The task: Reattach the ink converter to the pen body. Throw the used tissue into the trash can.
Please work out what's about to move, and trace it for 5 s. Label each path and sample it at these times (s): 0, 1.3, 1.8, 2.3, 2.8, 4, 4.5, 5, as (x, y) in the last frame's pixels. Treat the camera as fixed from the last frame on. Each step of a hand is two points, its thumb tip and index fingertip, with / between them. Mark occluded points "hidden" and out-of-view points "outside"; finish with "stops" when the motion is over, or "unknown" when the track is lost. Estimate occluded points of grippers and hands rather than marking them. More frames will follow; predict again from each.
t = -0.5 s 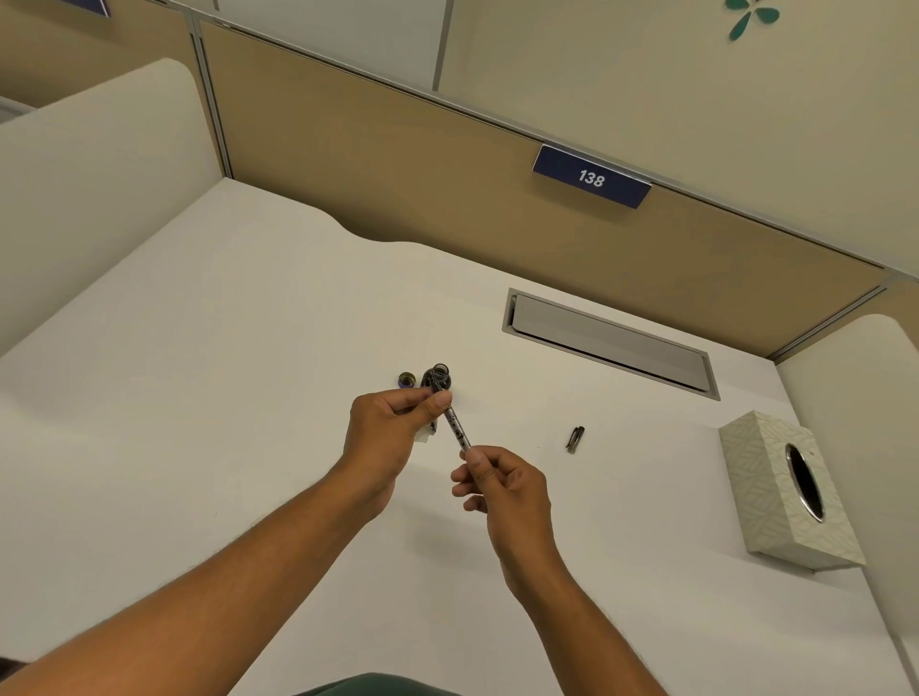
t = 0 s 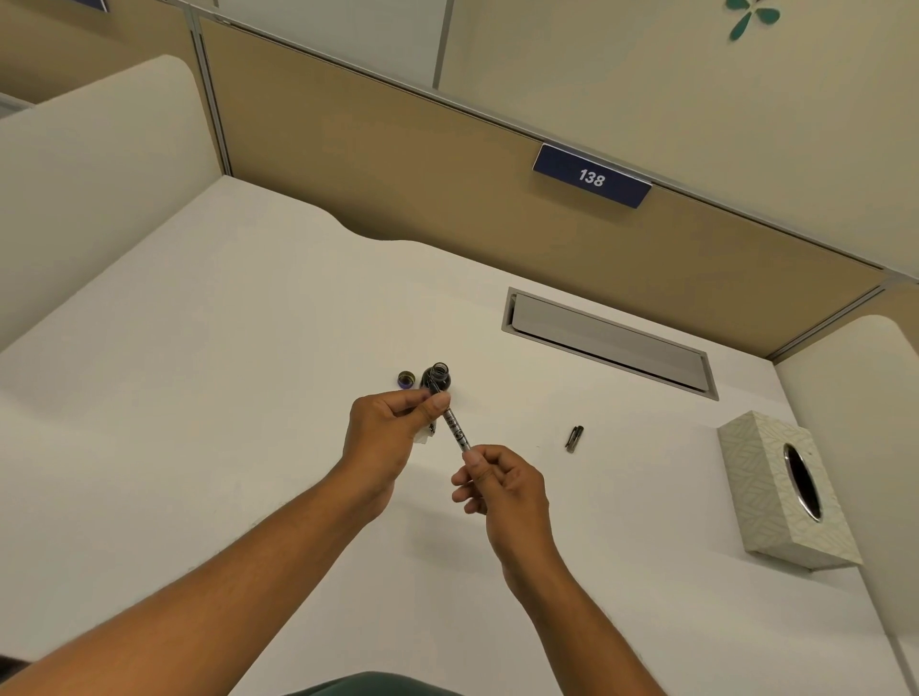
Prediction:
fountain pen: (457, 428) (497, 456) (551, 445) (541, 442) (546, 443) (546, 443) hidden hidden
crumpled ink-stained white tissue: (424, 433) (474, 476) (498, 468) (476, 483) (482, 492) outside outside outside
left hand: (445, 395)/(445, 396) (502, 437)/(497, 439) (499, 463)/(513, 443) (483, 484)/(480, 456) (491, 492)/(462, 469) outside outside outside
right hand: (473, 453)/(462, 461) (503, 476)/(502, 472) (558, 457)/(553, 459) (548, 450)/(543, 452) (534, 461)/(534, 460) outside/(78, 646) outside outside

